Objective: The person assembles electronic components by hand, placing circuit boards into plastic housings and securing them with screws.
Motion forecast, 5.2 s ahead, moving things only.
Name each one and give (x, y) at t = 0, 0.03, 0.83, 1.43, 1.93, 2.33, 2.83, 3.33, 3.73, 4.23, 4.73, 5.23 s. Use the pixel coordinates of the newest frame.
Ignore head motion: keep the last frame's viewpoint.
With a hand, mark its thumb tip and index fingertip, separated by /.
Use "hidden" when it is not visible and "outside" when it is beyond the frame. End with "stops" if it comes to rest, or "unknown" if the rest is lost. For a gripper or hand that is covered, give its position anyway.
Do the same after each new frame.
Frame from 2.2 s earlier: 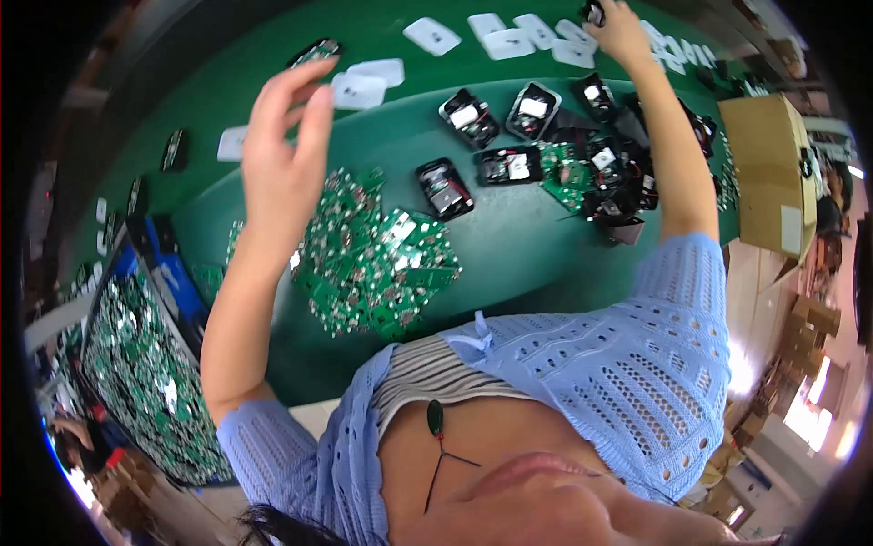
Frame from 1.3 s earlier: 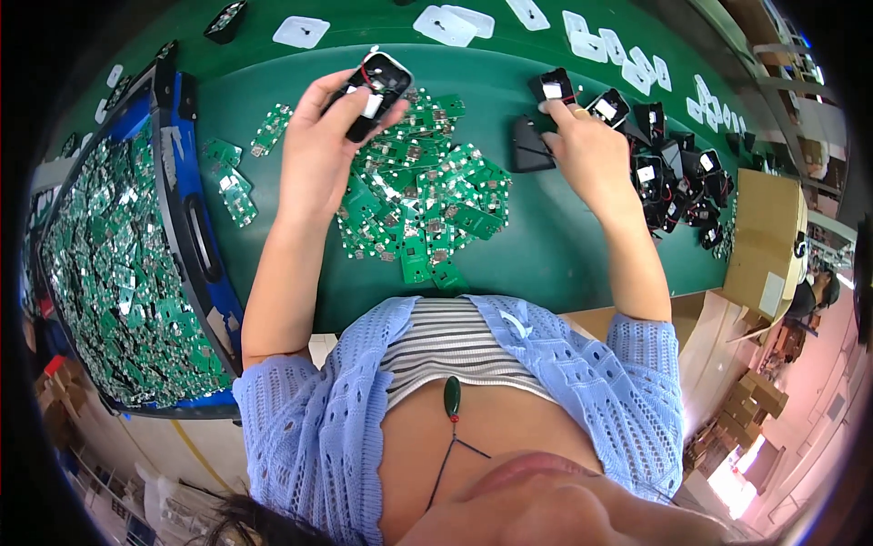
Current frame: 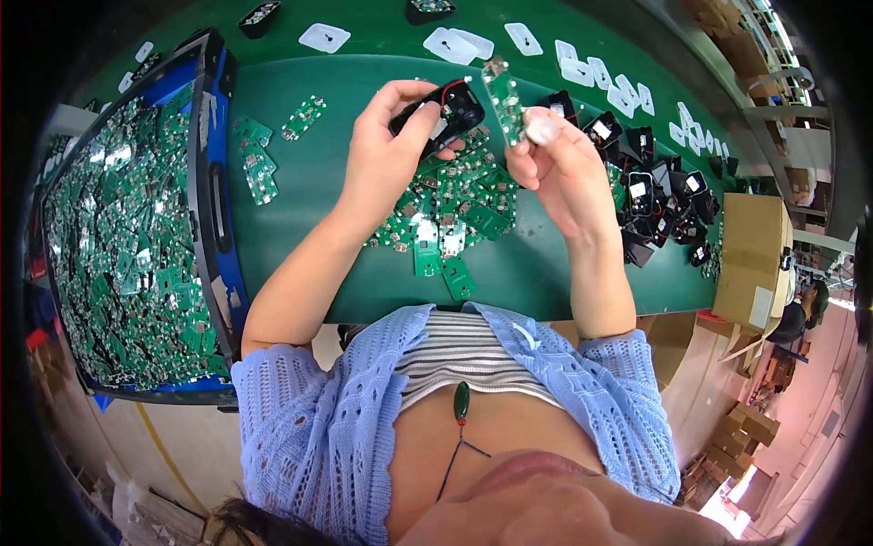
black plastic housing: (439, 116) (441, 118) (450, 136) (451, 157) (457, 153) (455, 152) (462, 148) (455, 144) (452, 145) (462, 147) (458, 144) (458, 142)
green circuit board: (503, 102) (498, 103) (478, 115) (480, 154) (488, 160) (491, 166) (490, 159) (487, 156) (485, 153) (497, 150) (490, 147) (490, 136)
left hand: (435, 101)/(439, 92) (437, 102)/(440, 92) (457, 117)/(460, 103) (481, 149)/(470, 115) (497, 152)/(492, 143) (494, 150)/(491, 147) (497, 146)/(496, 125) (483, 142)/(484, 127) (480, 144)/(479, 126) (488, 155)/(491, 130) (487, 150)/(483, 106) (486, 152)/(482, 100)
right hand: (538, 116)/(523, 122) (537, 117)/(520, 124) (515, 119)/(509, 129) (499, 149)/(501, 133) (509, 155)/(525, 149) (506, 162)/(514, 150) (525, 163)/(528, 154) (518, 168)/(526, 159) (513, 171)/(520, 161) (524, 161)/(525, 152) (517, 159)/(516, 144) (508, 140)/(520, 135)

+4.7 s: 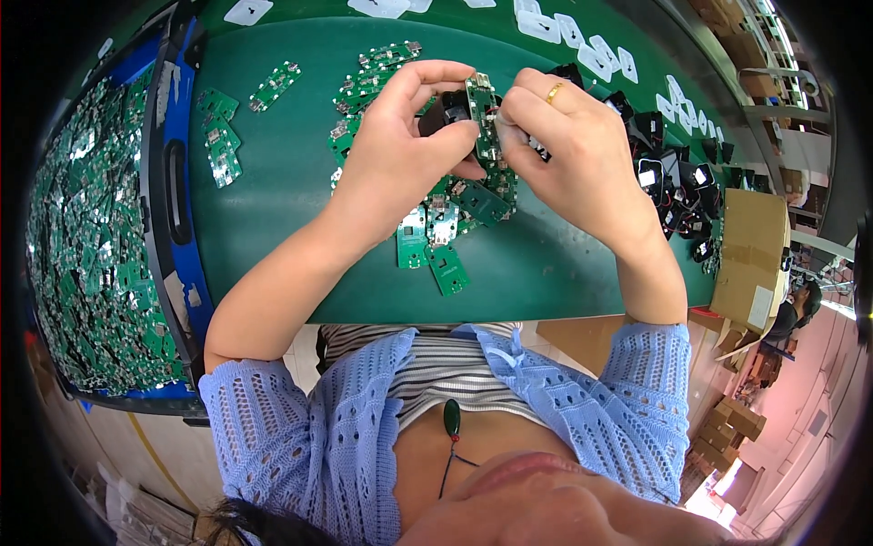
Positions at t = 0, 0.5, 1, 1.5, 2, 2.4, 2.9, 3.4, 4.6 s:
black plastic housing: (445, 115) (445, 112) (445, 92) (470, 119) (461, 92) (467, 94) (493, 102) (492, 98) outside
black plastic housing: (566, 75) (566, 75) (566, 75) (566, 75) (566, 75) (566, 75) (566, 75) (566, 75) (556, 92)
green circuit board: (483, 119) (484, 105) (478, 90) (494, 96) (471, 132) (460, 142) (515, 112) (500, 95) outside
left hand: (479, 121)/(476, 72) (478, 124)/(475, 63) (473, 112)/(480, 53) (467, 94)/(475, 72) (463, 79)/(477, 83) (469, 113)/(471, 85) (490, 116)/(481, 93) (499, 123)/(485, 90) (545, 36)/(531, 14)
right hand: (515, 135)/(514, 116) (505, 113)/(520, 107) (487, 94)/(510, 82) (514, 105)/(537, 73) (505, 124)/(530, 106) (481, 169)/(482, 135) (516, 120)/(537, 113) (503, 112)/(520, 107) (568, 103)/(582, 91)

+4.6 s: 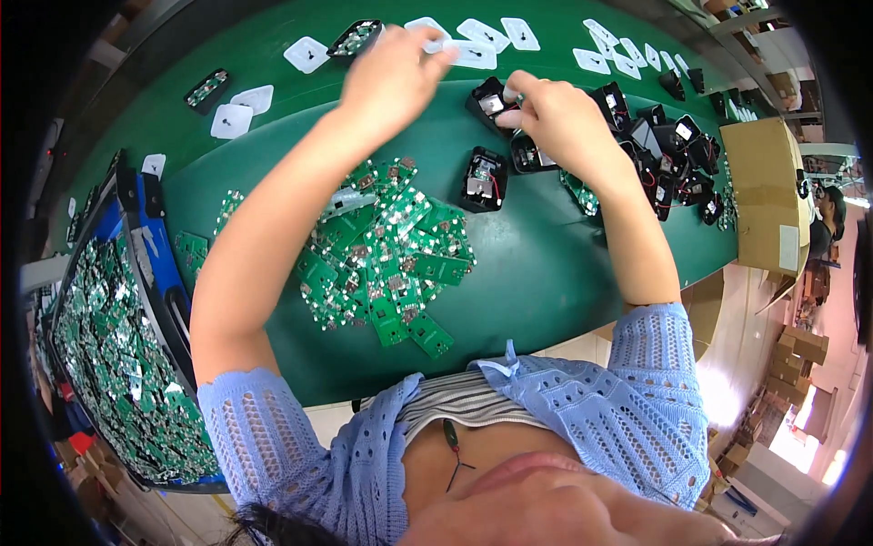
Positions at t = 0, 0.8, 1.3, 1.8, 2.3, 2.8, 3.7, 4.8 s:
black plastic housing: (492, 104) (298, 162) (314, 196) (341, 225) (360, 207) (323, 240) (333, 238) (338, 253)
green circuit board: hidden hidden (413, 182) (366, 206) (369, 198) (364, 221) (382, 228) (364, 219)
left hand: (453, 52)/(434, 32) (282, 160)/(296, 139) (303, 184)/(308, 164) (340, 192)/(352, 179) (348, 192)/(351, 169) (351, 214)/(341, 178) (375, 225)/(364, 194) (363, 233)/(337, 197)
right hand: (506, 113)/(518, 92) (432, 202)/(409, 174) (454, 169)/(461, 156) (410, 215)/(423, 190) (403, 205)/(421, 193) (395, 196)/(400, 186) (399, 194)/(403, 181) (401, 223)/(400, 222)

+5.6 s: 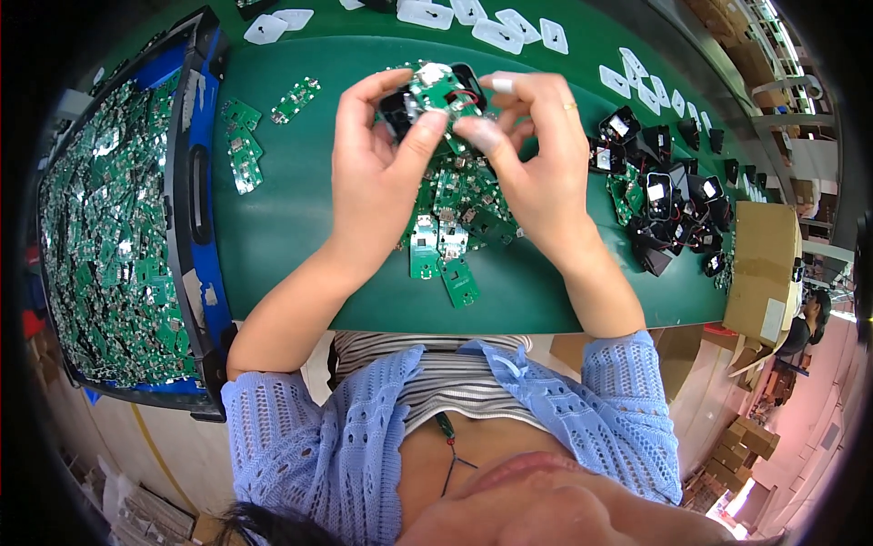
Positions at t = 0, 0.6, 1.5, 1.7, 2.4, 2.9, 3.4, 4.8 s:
black plastic housing: (426, 102) (455, 135) (437, 115) (438, 119) (459, 116) (450, 99) (540, 17) (454, 1)
black plastic housing: hidden hidden hidden hidden hidden hidden (545, 158) (550, 140)
green circuit board: (442, 98) (463, 133) (451, 155) (454, 158) (464, 118) (449, 99) (541, 18) hidden
left hand: (438, 112)/(411, 77) (438, 121)/(455, 109) (441, 134)/(438, 99) (441, 121)/(439, 99) (431, 113)/(443, 86) (441, 88)/(442, 74) (539, 7)/(527, 4) (547, 113)/(539, 118)
right hand: (470, 122)/(489, 97) (509, 137)/(527, 124) (465, 173)/(462, 146) (464, 169)/(468, 145) (465, 133)/(479, 122) (463, 128)/(471, 80) (546, 36)/(557, 19) (570, 172)/(576, 162)

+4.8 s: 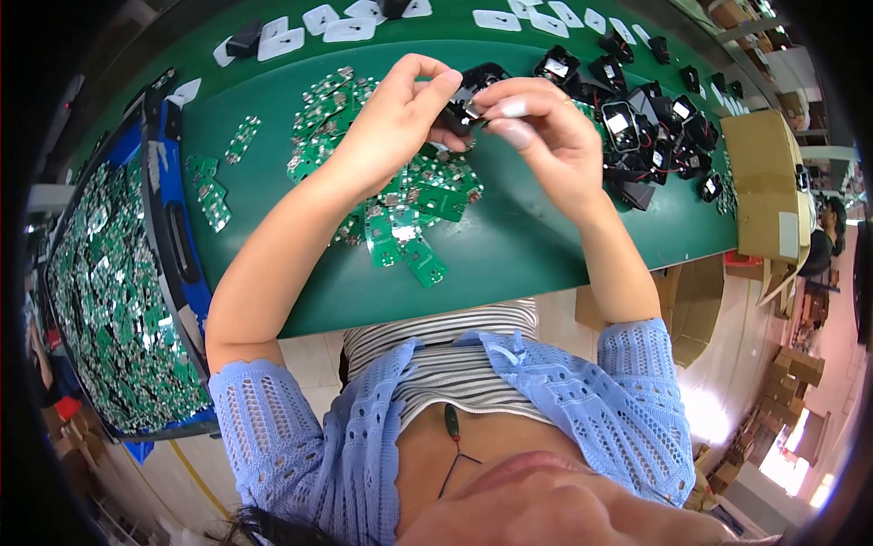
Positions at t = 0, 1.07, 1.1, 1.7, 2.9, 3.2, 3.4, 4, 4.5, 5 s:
black plastic housing: (468, 101) (354, 106) (359, 109) (414, 140) (384, 139) (379, 135) (370, 135) stops
green circuit board: hidden (444, 135) (445, 134) (423, 81) (413, 111) (401, 125) (397, 128) (402, 136) (401, 125) (395, 118)
left hand: (457, 77)/(458, 84) (340, 102)/(358, 96) (345, 103)/(362, 97) (405, 126)/(418, 115) (381, 111)/(390, 100) (400, 124)/(394, 112) (393, 122)/(386, 95) (393, 125)/(389, 117) (392, 136)/(380, 96) (391, 140)/(378, 95)
right hand: (496, 125)/(498, 113) (483, 151)/(458, 125) (484, 150)/(459, 124) (435, 93)/(430, 97) (443, 103)/(453, 74) (421, 122)/(420, 83) (415, 117)/(420, 104) (415, 128)/(420, 111) (425, 116)/(430, 105) (424, 131)/(428, 116)

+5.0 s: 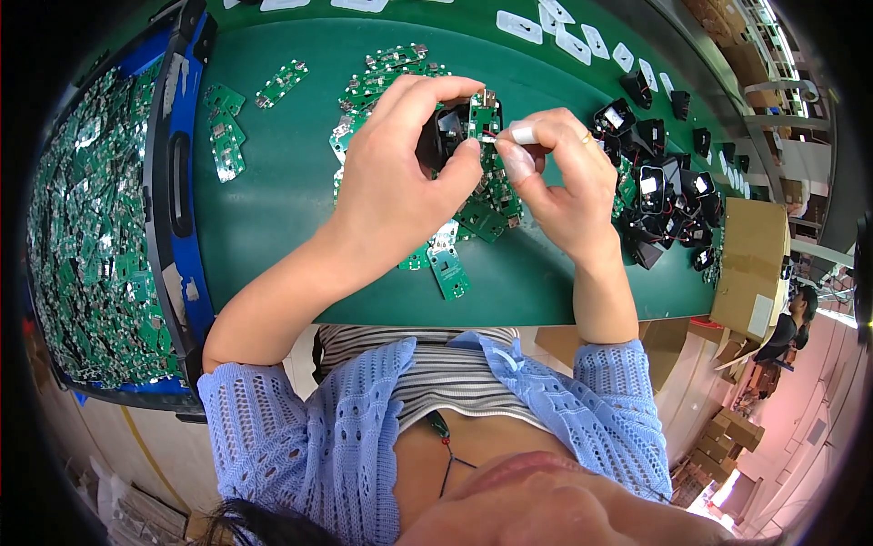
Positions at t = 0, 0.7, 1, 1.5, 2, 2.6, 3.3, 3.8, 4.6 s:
black plastic housing: (452, 132) (467, 137) (469, 142) (446, 95) (476, 116) (462, 140) (489, 134) (487, 129) (529, 29)
green circuit board: (482, 123) (501, 125) (502, 129) (475, 93) (512, 122) (472, 155) (491, 132) (490, 127) (530, 30)
left hand: (472, 144)/(473, 93) (476, 144)/(503, 93) (474, 149)/(508, 107) (467, 114)/(451, 65) (485, 141)/(469, 70) (467, 131)/(470, 108) (445, 100)/(489, 94) (457, 108)/(474, 95) (535, 14)/(524, 12)
right hand: (503, 146)/(517, 135) (510, 151)/(526, 140) (511, 149)/(524, 146) (503, 118)/(530, 95) (508, 140)/(549, 92) (487, 172)/(488, 148) (496, 134)/(518, 132) (493, 130)/(517, 127) (556, 43)/(587, 22)

